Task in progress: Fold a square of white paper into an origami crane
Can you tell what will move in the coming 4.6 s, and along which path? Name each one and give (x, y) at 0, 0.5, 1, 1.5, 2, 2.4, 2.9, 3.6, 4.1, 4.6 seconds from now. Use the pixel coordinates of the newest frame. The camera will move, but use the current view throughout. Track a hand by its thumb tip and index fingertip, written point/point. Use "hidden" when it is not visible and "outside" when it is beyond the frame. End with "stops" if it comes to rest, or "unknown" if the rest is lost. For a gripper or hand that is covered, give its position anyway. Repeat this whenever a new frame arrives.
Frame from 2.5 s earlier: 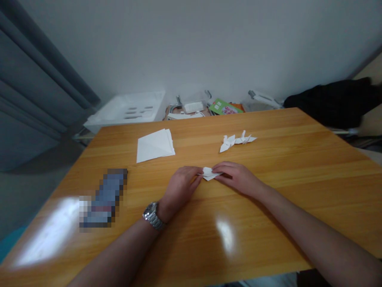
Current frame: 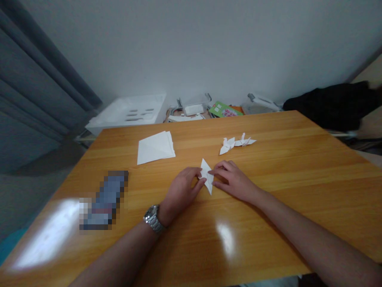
left hand: (204, 179)/(204, 176) (200, 181)/(205, 173) (200, 182)/(205, 173) (201, 182)/(205, 173) (201, 182)/(205, 173) (205, 184)/(211, 180) (204, 185)/(210, 181) (205, 190)/(211, 181) stops
right hand: (214, 182)/(208, 175) (214, 182)/(210, 175) (215, 177)/(216, 177) (216, 180)/(213, 182) (214, 187)/(211, 182) (215, 189)/(211, 183) stops

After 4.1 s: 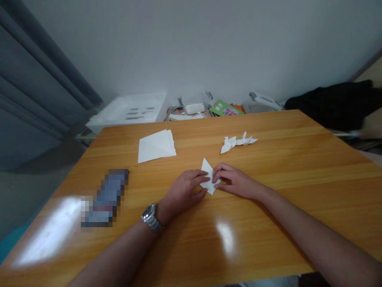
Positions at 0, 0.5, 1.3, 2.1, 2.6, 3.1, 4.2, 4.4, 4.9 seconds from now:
left hand: (205, 189)/(211, 180) (205, 189)/(211, 180) (208, 190)/(211, 180) (202, 183)/(208, 174) (202, 180)/(206, 176) (202, 179)/(204, 177) (200, 169)/(199, 169) (200, 168)/(199, 169) (204, 169)/(201, 167)
right hand: (216, 186)/(214, 185) (216, 186)/(214, 184) (215, 182)/(217, 185) (215, 189)/(208, 176) (215, 179)/(210, 178) (215, 176)/(213, 177) (214, 170)/(216, 171) (213, 170)/(214, 170) (212, 171)/(210, 167)

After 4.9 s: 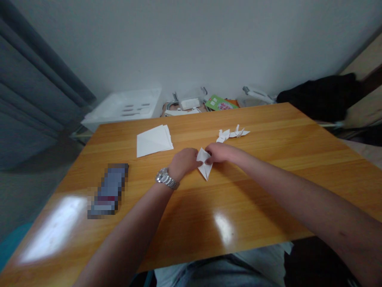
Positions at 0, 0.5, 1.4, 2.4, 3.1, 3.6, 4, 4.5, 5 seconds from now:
left hand: (200, 162)/(197, 160) (202, 162)/(198, 159) (201, 156)/(202, 153) (198, 168)/(197, 163) (203, 160)/(201, 161) (202, 163)/(203, 162) stops

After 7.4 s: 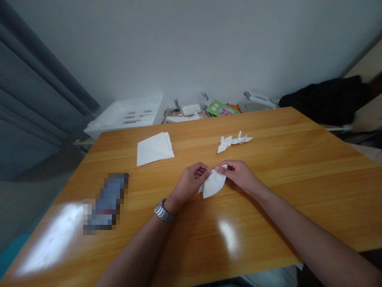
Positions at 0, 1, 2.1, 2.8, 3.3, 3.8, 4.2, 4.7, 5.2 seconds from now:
left hand: (211, 172)/(210, 174) (212, 172)/(210, 174) (208, 175)/(213, 172) (203, 166)/(206, 164) (204, 165)/(205, 162) (203, 165)/(205, 163) (203, 163)/(204, 161) (209, 168)/(207, 160) (208, 167)/(206, 166)
right hand: (216, 170)/(215, 172) (215, 172)/(216, 175) (213, 177)/(214, 184) (213, 174)/(213, 179) (213, 175)/(212, 181) (211, 178)/(212, 184) (213, 176)/(214, 185) (214, 174)/(216, 181) (214, 176)/(216, 183)

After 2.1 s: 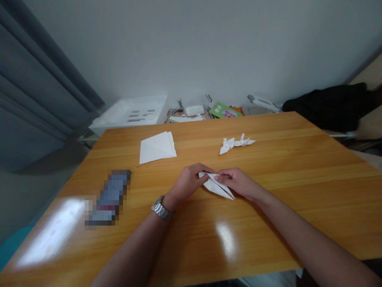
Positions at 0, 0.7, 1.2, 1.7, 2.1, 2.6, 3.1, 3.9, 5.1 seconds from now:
left hand: (209, 176)/(214, 173) (205, 167)/(208, 164) (206, 166)/(207, 163) (205, 165)/(207, 163) (205, 164)/(206, 162) (211, 168)/(209, 161) (210, 168)/(208, 167) (211, 173)/(211, 174) (211, 174)/(212, 174)

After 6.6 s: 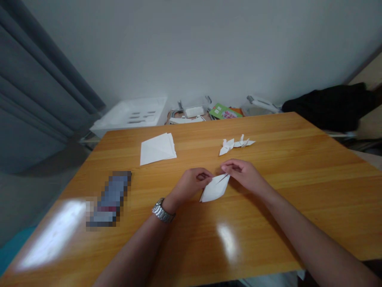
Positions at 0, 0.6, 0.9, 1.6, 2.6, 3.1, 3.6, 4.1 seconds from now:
partly folded white origami paper: (215, 187) (212, 175) (215, 176) (213, 177) (212, 175) (213, 173) (215, 174) (216, 180)
left hand: (212, 179)/(214, 180) (207, 169)/(207, 167) (209, 170)/(206, 162) (206, 168)/(204, 167) (206, 171)/(208, 169) (205, 171)/(211, 168) (212, 173)/(212, 168) (213, 176)/(212, 177)
right hand: (223, 168)/(221, 168) (217, 175)/(218, 175) (218, 173)/(217, 175) (217, 177)/(213, 173) (220, 173)/(216, 171) (221, 171)/(216, 167) (220, 172)/(217, 167) (217, 173)/(216, 176)

